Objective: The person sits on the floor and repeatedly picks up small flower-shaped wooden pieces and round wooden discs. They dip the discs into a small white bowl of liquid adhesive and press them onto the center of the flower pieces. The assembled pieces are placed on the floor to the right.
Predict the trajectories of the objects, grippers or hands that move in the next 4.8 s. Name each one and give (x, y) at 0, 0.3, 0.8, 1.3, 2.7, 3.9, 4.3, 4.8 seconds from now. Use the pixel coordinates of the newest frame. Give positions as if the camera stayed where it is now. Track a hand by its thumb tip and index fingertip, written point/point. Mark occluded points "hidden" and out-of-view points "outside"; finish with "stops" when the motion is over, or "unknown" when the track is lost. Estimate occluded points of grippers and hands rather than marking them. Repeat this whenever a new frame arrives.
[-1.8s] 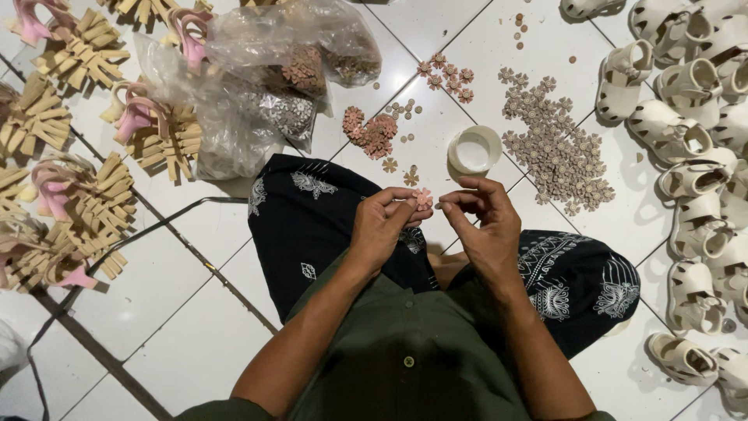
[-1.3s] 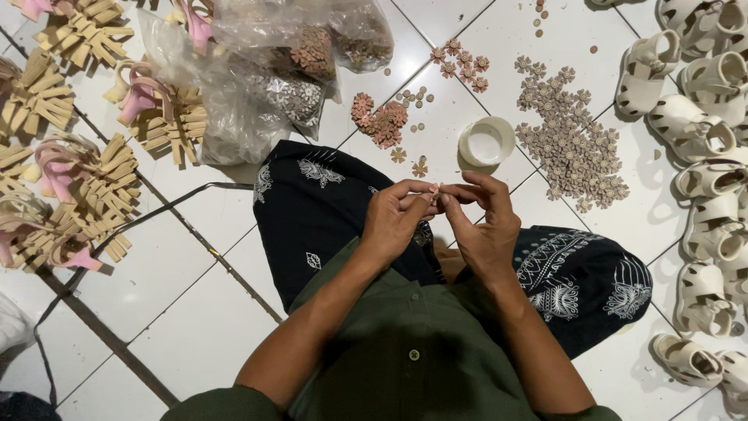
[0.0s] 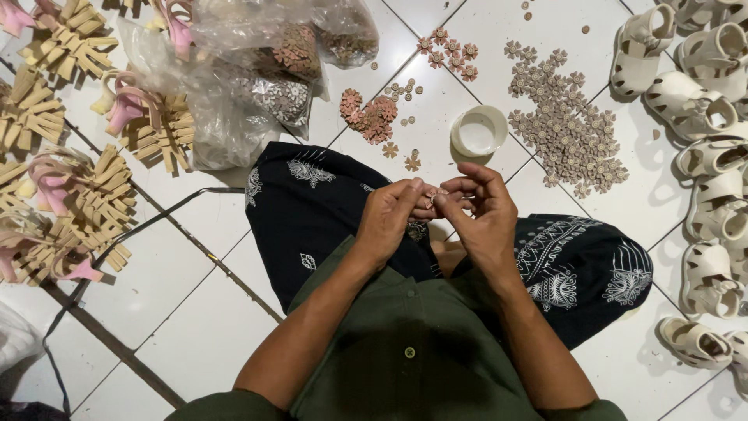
pink flower-shaped piece: (434, 200) (435, 204) (442, 216) (439, 209) (435, 202) (471, 100) (444, 80) (440, 77)
left hand: (416, 181)/(440, 193) (409, 180)/(435, 195) (436, 204)/(441, 209) (429, 204)/(440, 206) (435, 203)/(439, 205) (412, 205)/(414, 199) (404, 206)/(409, 196) (409, 193)/(411, 181)
right hand: (443, 195)/(460, 167) (449, 192)/(463, 164) (447, 198)/(460, 170) (460, 195)/(465, 173) (449, 197)/(461, 173) (481, 95)/(496, 75) (458, 65)/(462, 46) (449, 152)/(452, 134)

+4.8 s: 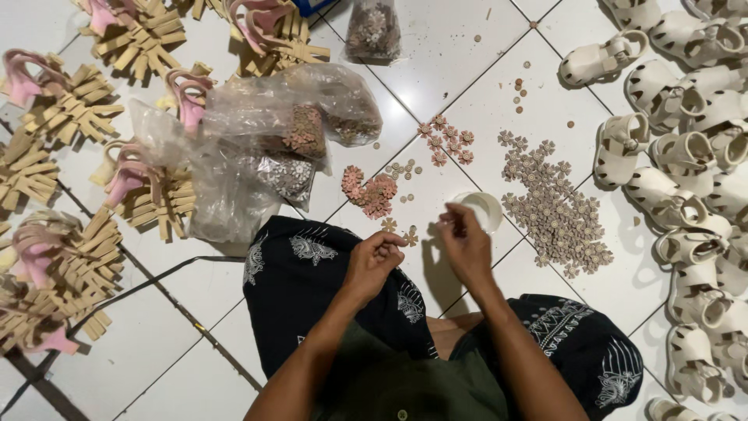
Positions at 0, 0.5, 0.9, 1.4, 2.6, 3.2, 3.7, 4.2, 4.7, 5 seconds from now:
pink flower-shaped piece: hidden hidden (389, 200) (404, 254) (415, 247) (421, 251) (418, 254) (388, 249) (373, 250) (373, 248)
left hand: (403, 257)/(406, 246) (389, 240)/(392, 242) (392, 239)/(389, 231) (400, 245)/(401, 246) (407, 241)/(413, 238) (414, 247)/(419, 242) (409, 246)/(416, 244) (376, 245)/(384, 244) (361, 245)/(371, 246) (360, 244)/(370, 244)
right hand: (443, 221)/(446, 203) (397, 194)/(405, 175) (391, 196)/(398, 175) (438, 243)/(450, 213) (441, 265)/(440, 253) (426, 272)/(423, 253) (444, 274)/(442, 263) (424, 237)/(432, 217) (410, 204)/(416, 180) (402, 191)/(406, 178)

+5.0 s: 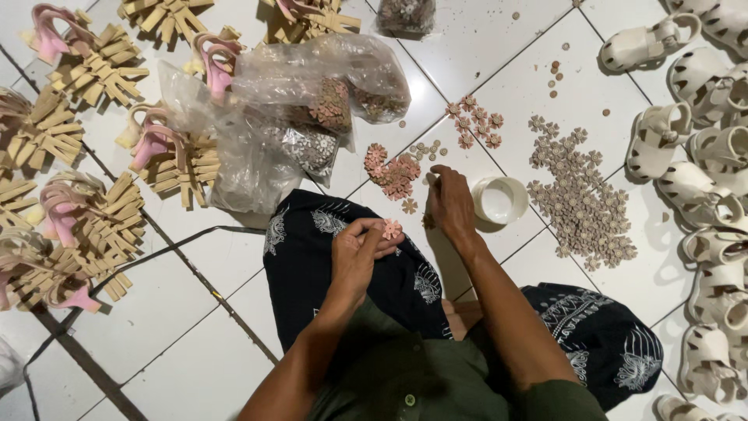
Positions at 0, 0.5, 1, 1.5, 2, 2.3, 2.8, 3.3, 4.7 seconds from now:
pink flower-shaped piece: (392, 229) (425, 239) (441, 251) (442, 258) (452, 270) (458, 272) (456, 270) (457, 275) (465, 273)
small round wooden disc: (431, 178) (460, 230) (451, 252) (442, 247) (449, 255) (449, 255) (450, 255) (452, 260) hidden
left hand: (380, 224)/(389, 225) (411, 225)/(417, 227) (428, 231)/(435, 231) (435, 238)/(443, 236) (435, 242)/(449, 245) (451, 257)/(454, 251) (431, 240)/(452, 249) (426, 238)/(451, 250) (450, 258)/(457, 257)
right hand: (424, 173)/(429, 160) (466, 234)/(479, 210) (455, 256)/(482, 221) (454, 251)/(473, 227) (464, 249)/(479, 222) (467, 252)/(481, 227) (467, 251)/(478, 228) (466, 256)/(482, 230) (473, 258)/(483, 237)

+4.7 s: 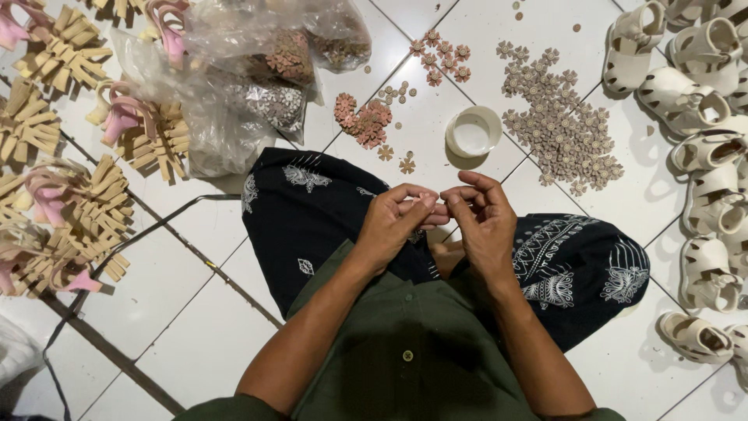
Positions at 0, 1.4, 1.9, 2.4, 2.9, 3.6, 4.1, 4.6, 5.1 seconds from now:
pink flower-shaped piece: (436, 201) (417, 211) (425, 81) (414, 67) stops
pink flower-shaped piece with tan back: (386, 152) (386, 152) (386, 152) (386, 152) (386, 152) (386, 152) (386, 152) (384, 149) (402, 189)
left hand: (429, 198)/(438, 198) (397, 184)/(422, 179) (402, 199)/(407, 208) (404, 202)/(407, 208) (398, 180)/(403, 195) (422, 207)/(427, 223) (384, 186)/(386, 203) (368, 195)/(371, 207) (392, 181)/(405, 192)
right hand: (453, 197)/(462, 175) (430, 205)/(438, 177) (432, 77)/(440, 54) (401, 113)/(397, 97) (420, 178)/(427, 152) (435, 213)/(442, 181) (447, 194)/(451, 179) (383, 151)/(390, 122) (412, 189)/(415, 154)

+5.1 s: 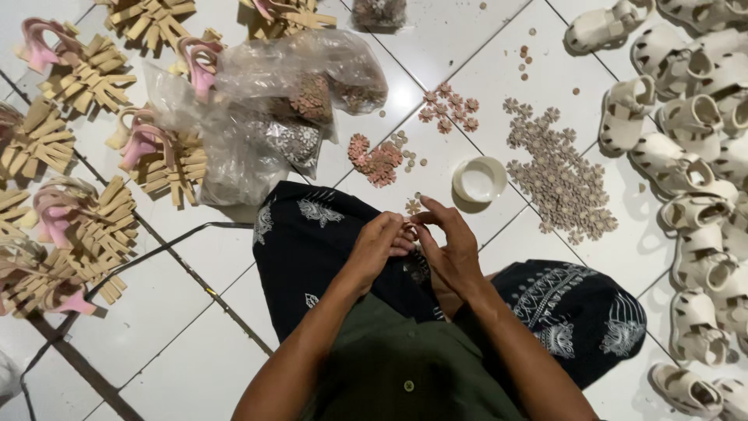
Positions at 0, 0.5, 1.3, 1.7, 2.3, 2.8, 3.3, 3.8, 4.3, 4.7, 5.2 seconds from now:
pink flower-shaped piece with tan back: (411, 230) (407, 231) (412, 223) (423, 222) (424, 223) (421, 227) (415, 224) (380, 226) (383, 224) (403, 218) (424, 227)
small round wooden disc: hidden hidden hidden hidden hidden hidden hidden hidden (406, 168) (436, 205) (441, 228)
left hand: (398, 218)/(409, 229) (401, 228)/(406, 226) (402, 223)/(411, 218) (415, 224)/(422, 215) (416, 225)/(422, 215) (414, 223)/(424, 214) (407, 223)/(414, 217) (372, 229)/(381, 225) (374, 229)/(382, 224) (391, 219)/(401, 215) (413, 222)/(421, 215)
right hand: (417, 229)/(424, 196) (461, 194)/(476, 174) (469, 207)/(477, 205) (434, 243)/(428, 222) (430, 241)/(424, 220) (435, 243)/(430, 226) (452, 240)/(453, 220) (412, 155)/(418, 138) (404, 176)/(403, 159) (440, 206)/(450, 186) (451, 228)/(467, 209)

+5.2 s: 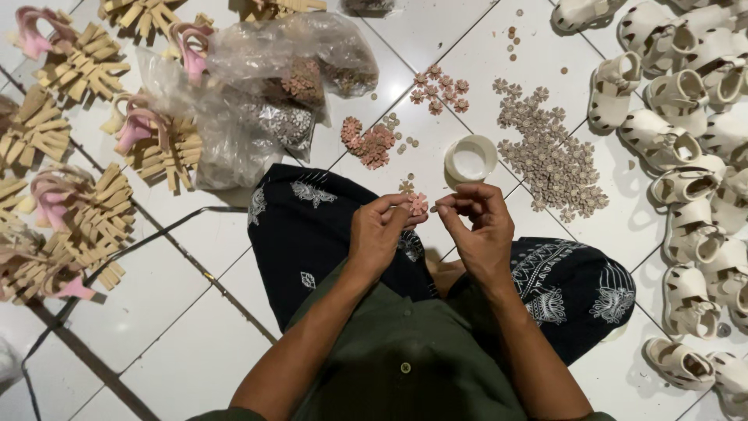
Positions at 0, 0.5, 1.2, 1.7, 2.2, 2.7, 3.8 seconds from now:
pink flower-shaped piece with tan back: (416, 205) (419, 206) (424, 216) (428, 224) (423, 225) (431, 227) (434, 234)
small round wooden disc: (434, 208) (422, 207) (425, 215) (425, 219) (424, 224) hidden hidden
left hand: (406, 205)/(415, 198) (410, 208)/(418, 200) (415, 215)/(426, 211) (424, 219)/(427, 217) (399, 201)/(428, 216) (427, 224)/(433, 225) (430, 227)/(432, 229)

